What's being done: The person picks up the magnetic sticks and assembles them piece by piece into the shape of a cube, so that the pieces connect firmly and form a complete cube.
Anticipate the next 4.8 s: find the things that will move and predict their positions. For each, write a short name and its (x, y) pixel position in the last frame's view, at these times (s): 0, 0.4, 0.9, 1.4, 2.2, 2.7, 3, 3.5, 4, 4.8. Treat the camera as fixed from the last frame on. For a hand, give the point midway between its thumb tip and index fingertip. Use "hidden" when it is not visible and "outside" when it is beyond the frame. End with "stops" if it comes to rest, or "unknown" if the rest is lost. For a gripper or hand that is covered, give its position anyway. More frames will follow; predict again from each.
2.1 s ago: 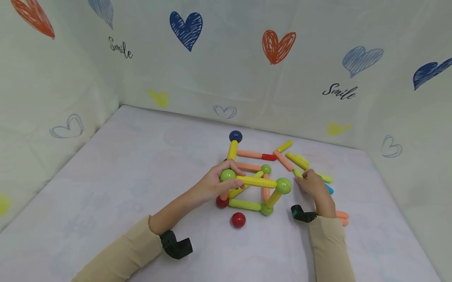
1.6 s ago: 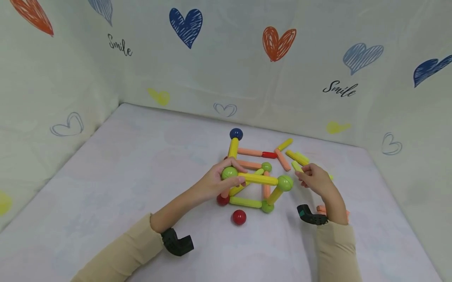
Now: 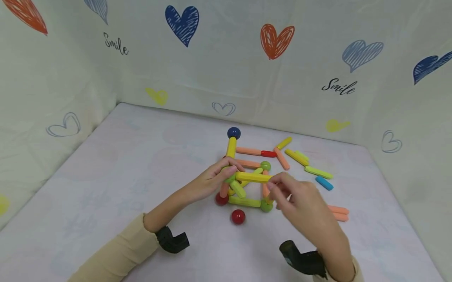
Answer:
long salmon pink stick: (282, 159) (282, 159) (282, 159) (283, 158) (311, 152) (273, 189) (259, 197) hidden hidden (253, 196)
right hand: (266, 188) (302, 160) (288, 168) (289, 167) (324, 142) (274, 189) (252, 209) (247, 200) (247, 203) (240, 202)

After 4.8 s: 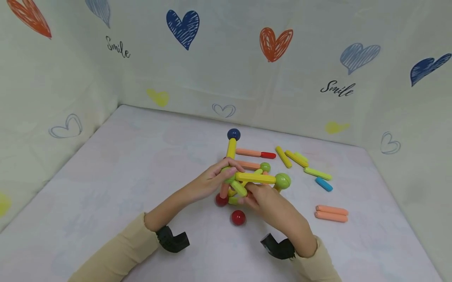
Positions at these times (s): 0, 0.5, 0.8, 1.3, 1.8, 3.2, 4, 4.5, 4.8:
magnetic stick cube frame: (250, 177) (250, 177) (249, 177) (251, 177) (251, 176) (249, 176) (227, 165) (221, 167) (222, 167)
long salmon pink stick: (253, 197) (253, 194) (255, 196) (255, 196) (255, 196) (254, 196) (211, 183) hidden hidden
left hand: (238, 172) (238, 172) (237, 172) (239, 173) (240, 172) (220, 202) (199, 161) (194, 159) (191, 151)
right hand: (240, 202) (242, 193) (274, 206) (273, 188) (273, 189) (262, 176) (252, 189) (238, 202) (239, 202)

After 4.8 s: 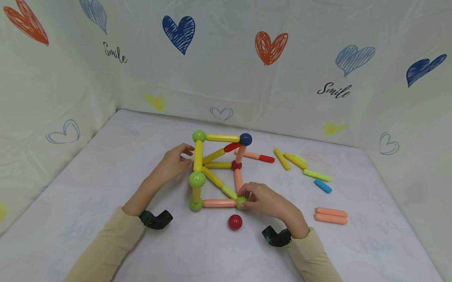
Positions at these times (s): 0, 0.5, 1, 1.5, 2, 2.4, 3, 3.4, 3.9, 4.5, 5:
long salmon pink stick: (331, 219) (331, 219) (330, 220) (333, 221) (321, 211) (281, 186) (232, 182) (223, 185) (223, 180) stops
left hand: (189, 155) (193, 153) (195, 184) (193, 184) (194, 184) (194, 183) (194, 183) (196, 185) (205, 185) stops
right hand: (237, 205) (275, 188) (335, 224) (338, 225) (325, 216) (287, 193) (236, 186) (227, 187) (228, 184) (234, 204) (228, 229)

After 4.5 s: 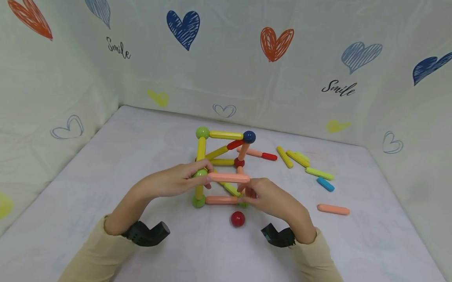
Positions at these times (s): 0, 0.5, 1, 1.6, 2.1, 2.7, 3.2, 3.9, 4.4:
red magnetic ball: (237, 219) (236, 219) (257, 185) (257, 179) stops
long yellow stick: (285, 157) (285, 157) (285, 157) (285, 157) (285, 157) (285, 157) (285, 156) (286, 158) (290, 165)
right hand: (238, 201) (232, 227) (252, 191) (253, 183) (254, 179) (289, 162) (290, 168) (292, 167) (299, 169)

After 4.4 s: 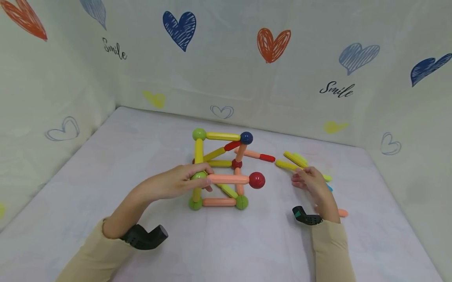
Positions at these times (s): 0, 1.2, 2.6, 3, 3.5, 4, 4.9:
long yellow stick: (287, 166) (245, 193) stops
long light green stick: (326, 178) (326, 178) (326, 178) (326, 178) (316, 174) (314, 181) (276, 165)
right hand: (297, 171) (250, 191) (262, 182) (302, 170) (318, 175) (312, 184) (287, 165)

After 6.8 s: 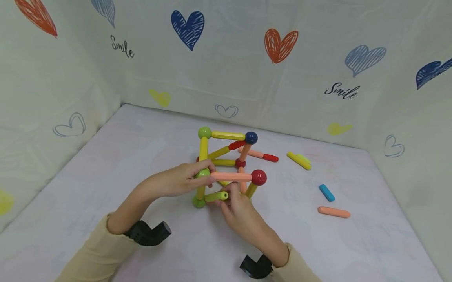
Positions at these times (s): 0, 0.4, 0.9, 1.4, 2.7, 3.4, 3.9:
short blue stick: (326, 193) (326, 193) (326, 193) (326, 193) (252, 193) (243, 190) (247, 196)
right hand: (215, 199) (223, 182) (231, 210) (322, 173) (251, 196) (241, 194) (244, 197)

